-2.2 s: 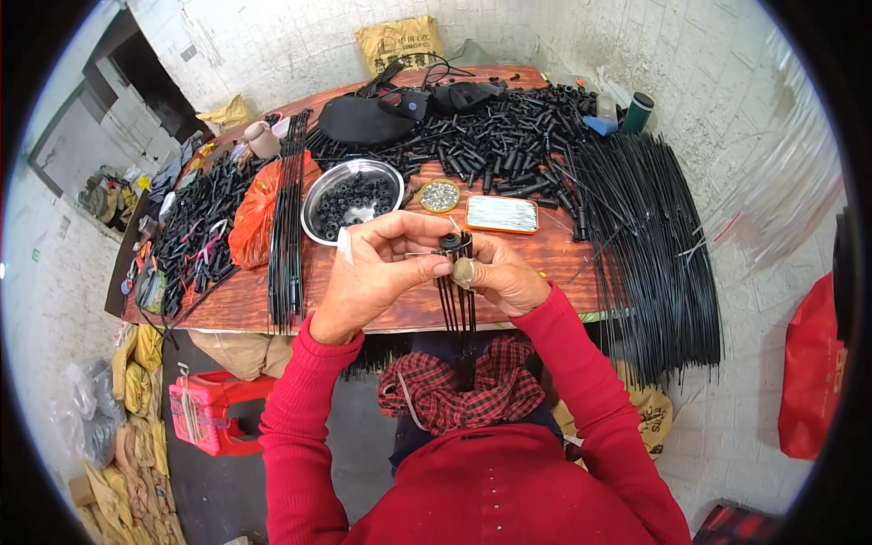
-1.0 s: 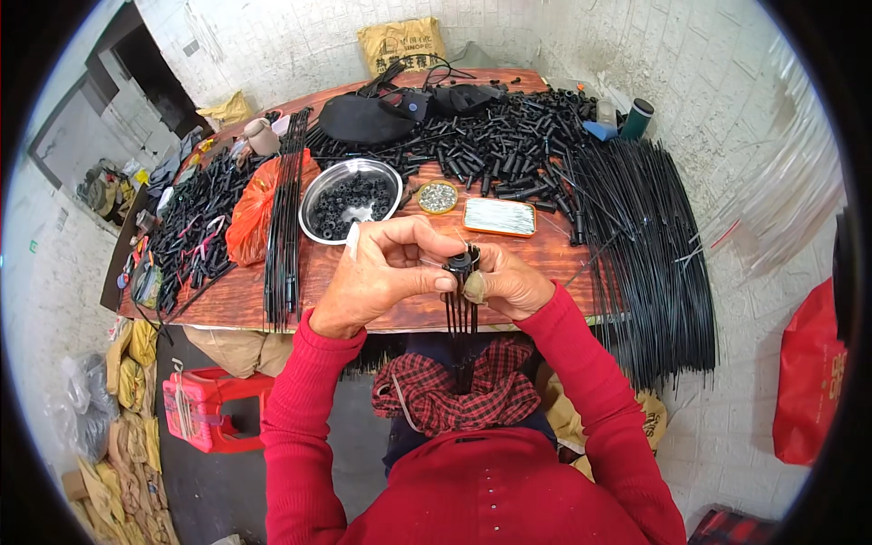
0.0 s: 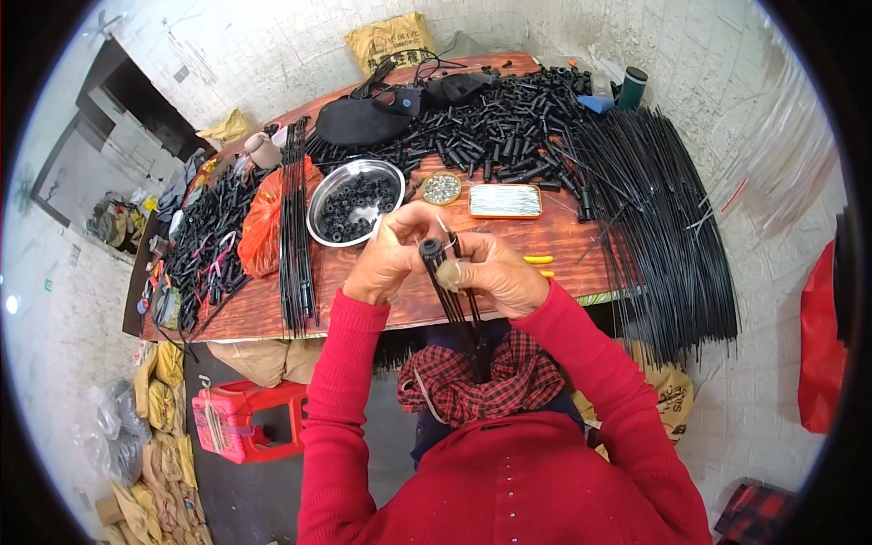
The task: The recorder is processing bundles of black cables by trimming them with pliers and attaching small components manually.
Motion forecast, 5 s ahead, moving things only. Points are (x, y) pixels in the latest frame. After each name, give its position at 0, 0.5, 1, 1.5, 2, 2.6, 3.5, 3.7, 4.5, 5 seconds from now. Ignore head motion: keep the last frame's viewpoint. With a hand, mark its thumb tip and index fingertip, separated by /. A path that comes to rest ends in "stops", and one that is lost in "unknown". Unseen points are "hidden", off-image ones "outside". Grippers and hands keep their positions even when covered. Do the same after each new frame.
bundle of black ribs with hub: (451, 289) (431, 285) (420, 290) (422, 283) (414, 290) (421, 293) (430, 282) (430, 282) (431, 282) (439, 277)
left hand: (439, 263)/(432, 239) (412, 255)/(403, 225) (396, 260)/(389, 227) (398, 253)/(392, 220) (403, 262)/(383, 215) (408, 271)/(393, 225) (425, 253)/(411, 219) (424, 254)/(414, 219) (419, 259)/(422, 227) (435, 249)/(427, 212)
right hand: (442, 271)/(432, 264) (410, 269)/(411, 259) (411, 273)/(414, 263) (407, 265)/(426, 269) (399, 285)/(427, 282) (424, 297)/(438, 267) (438, 255)/(440, 250) (435, 255)/(443, 250) (432, 253)/(427, 248) (436, 252)/(435, 252)

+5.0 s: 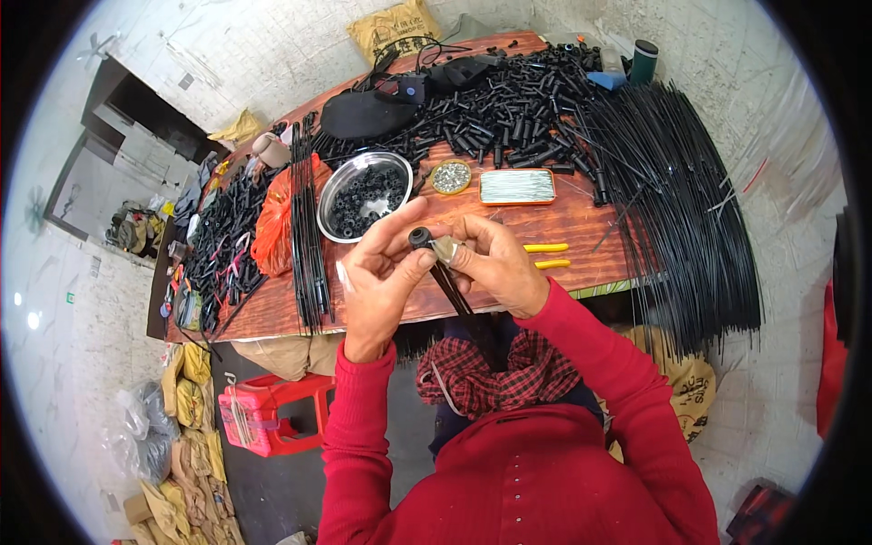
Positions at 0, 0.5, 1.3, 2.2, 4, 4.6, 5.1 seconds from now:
bundle of black ribs with hub: (441, 275) (445, 277) (457, 271) (435, 261) (450, 262) (451, 283) (413, 273)
yellow-handled pliers: (538, 256) (538, 256) (538, 256) (538, 256) (538, 256) (538, 256) (510, 258)
left hand: (433, 248)/(425, 208) (437, 243)/(439, 234) (439, 236)/(438, 217) (409, 239)/(391, 209) (430, 248)/(414, 218) (444, 247)/(445, 240) (396, 237)/(416, 230)
right hand: (438, 249)/(439, 248) (471, 264)/(468, 232) (457, 250)/(453, 222) (474, 251)/(478, 236) (465, 259)/(470, 220) (471, 257)/(460, 241) (536, 263)/(536, 247)

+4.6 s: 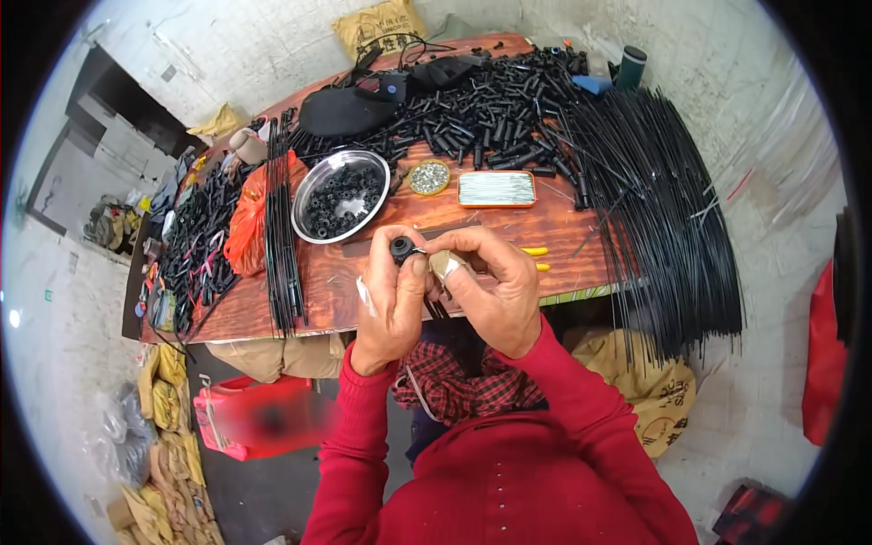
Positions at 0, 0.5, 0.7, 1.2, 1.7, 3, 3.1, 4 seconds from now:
bundle of black ribs with hub: (425, 289) (386, 278) (386, 284) (396, 285) (404, 293) (401, 293) (400, 293) (419, 304)
yellow-handled pliers: (537, 259) (487, 261) (488, 265) (481, 236) (475, 246) (475, 249) (473, 248) (495, 281)
left hand: (418, 252)/(419, 244) (368, 240)/(390, 233) (371, 240)/(394, 239) (393, 247)/(402, 202) (407, 258)/(416, 238) (400, 254)/(419, 221) (400, 254)/(418, 220) (423, 266)/(439, 229)
right hand: (446, 262)/(435, 245) (513, 267)/(513, 250) (512, 278)/(514, 263) (503, 251)/(498, 256) (507, 277)/(497, 255) (508, 274)/(518, 274) (509, 287)/(505, 226) (530, 319)/(521, 324)

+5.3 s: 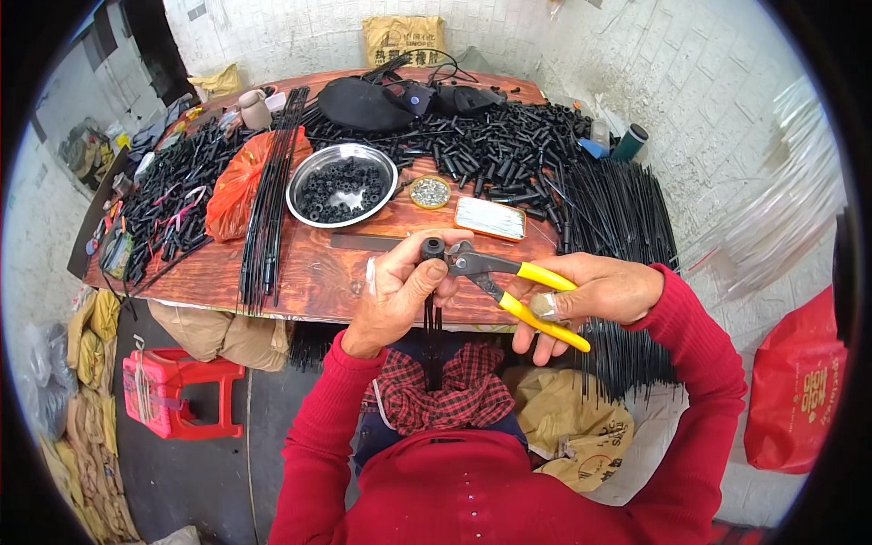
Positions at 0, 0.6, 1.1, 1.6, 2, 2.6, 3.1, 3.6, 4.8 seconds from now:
bundle of black ribs with hub: (432, 294) (426, 293) (416, 291) (411, 292) (381, 276) (369, 244) (364, 245) (367, 243) (377, 258)
yellow-handled pliers: (515, 287) (505, 283) (471, 297) (438, 337) (479, 218) (434, 186) (433, 188) (429, 195) (471, 185)
left hand: (446, 264)/(463, 237) (428, 258)/(455, 237) (401, 250)/(439, 233) (379, 245)/(422, 230) (346, 224)/(380, 206) (335, 213)/(368, 195) (330, 213)/(365, 202) (335, 213)/(369, 202) (340, 216)/(374, 204)
right hand: (534, 303)/(508, 303) (525, 301)/(511, 310) (490, 313)/(467, 324) (458, 344)/(437, 379) (457, 239)/(462, 235) (442, 193)/(446, 190) (436, 195)/(442, 190) (436, 200)/(441, 194) (475, 196)/(473, 183)

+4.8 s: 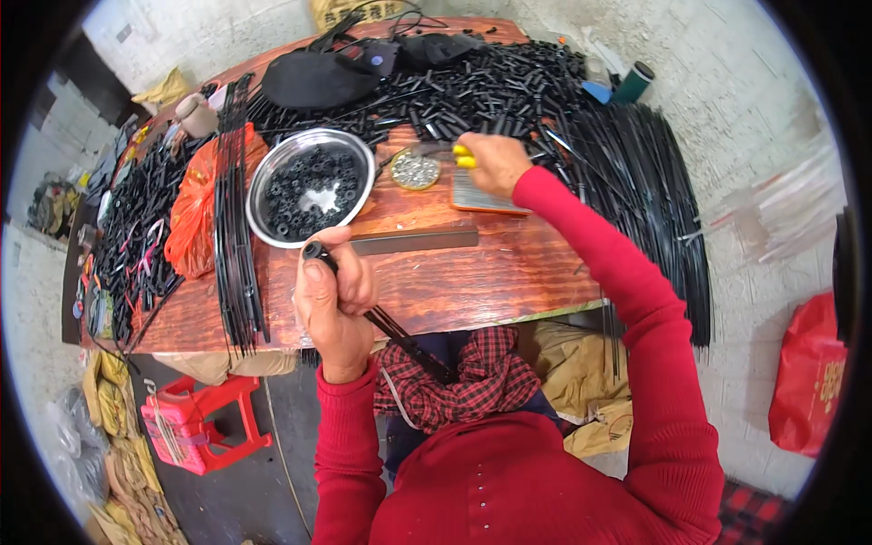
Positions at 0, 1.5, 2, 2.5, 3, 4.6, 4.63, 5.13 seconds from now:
bundle of black ribs with hub: (365, 307) (372, 325) (376, 320) (375, 321) hidden (431, 366) stops
yellow-handled pliers: (459, 154) (430, 208) (440, 208) (450, 199) (463, 198) (507, 303) (508, 303) (524, 286)
round tin of small metal pieces: (416, 169) (415, 168) (426, 173) (438, 174) (452, 173) (519, 292) stops
rectangular orange tin of wires: (488, 192) (488, 192) (488, 192) (530, 189) (540, 193) (554, 232) stops
left hand: (303, 266)/(345, 230) (299, 288)/(339, 248) (303, 283)/(345, 243) (304, 285)/(345, 243) unknown
right hand: (466, 166)/(461, 151) (447, 200)/(440, 187) (452, 199)/(450, 189) (465, 189)/(465, 181) (482, 188)/(479, 180) (462, 305)/(467, 281) (465, 306)/(470, 282) (475, 308)/(465, 289)

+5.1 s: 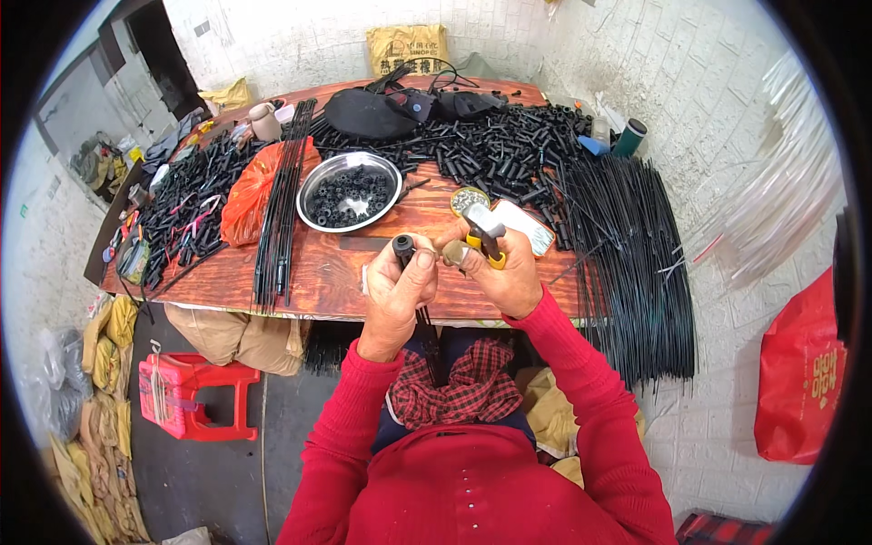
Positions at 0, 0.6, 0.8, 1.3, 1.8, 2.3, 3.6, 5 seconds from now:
bundle of black ribs with hub: (416, 293) (424, 291) (428, 291) (427, 290) (428, 289) (427, 290) (424, 289) (418, 273)
yellow-handled pliers: (485, 244) (483, 230) (481, 229) (478, 227) (481, 232) (477, 247) (469, 224) (483, 240)
left hand: (427, 252)/(430, 250) (425, 248)/(434, 240) (412, 247)/(436, 217) (416, 246)/(440, 219) (422, 247)/(438, 220) (424, 249)/(434, 220) stops
right hand: (449, 252)/(445, 242) (452, 246)/(449, 235) (452, 238)/(444, 233) (447, 237)/(440, 235) (445, 241)/(440, 235) (446, 241)/(445, 238) (444, 238)/(441, 233) (482, 255)/(482, 236)

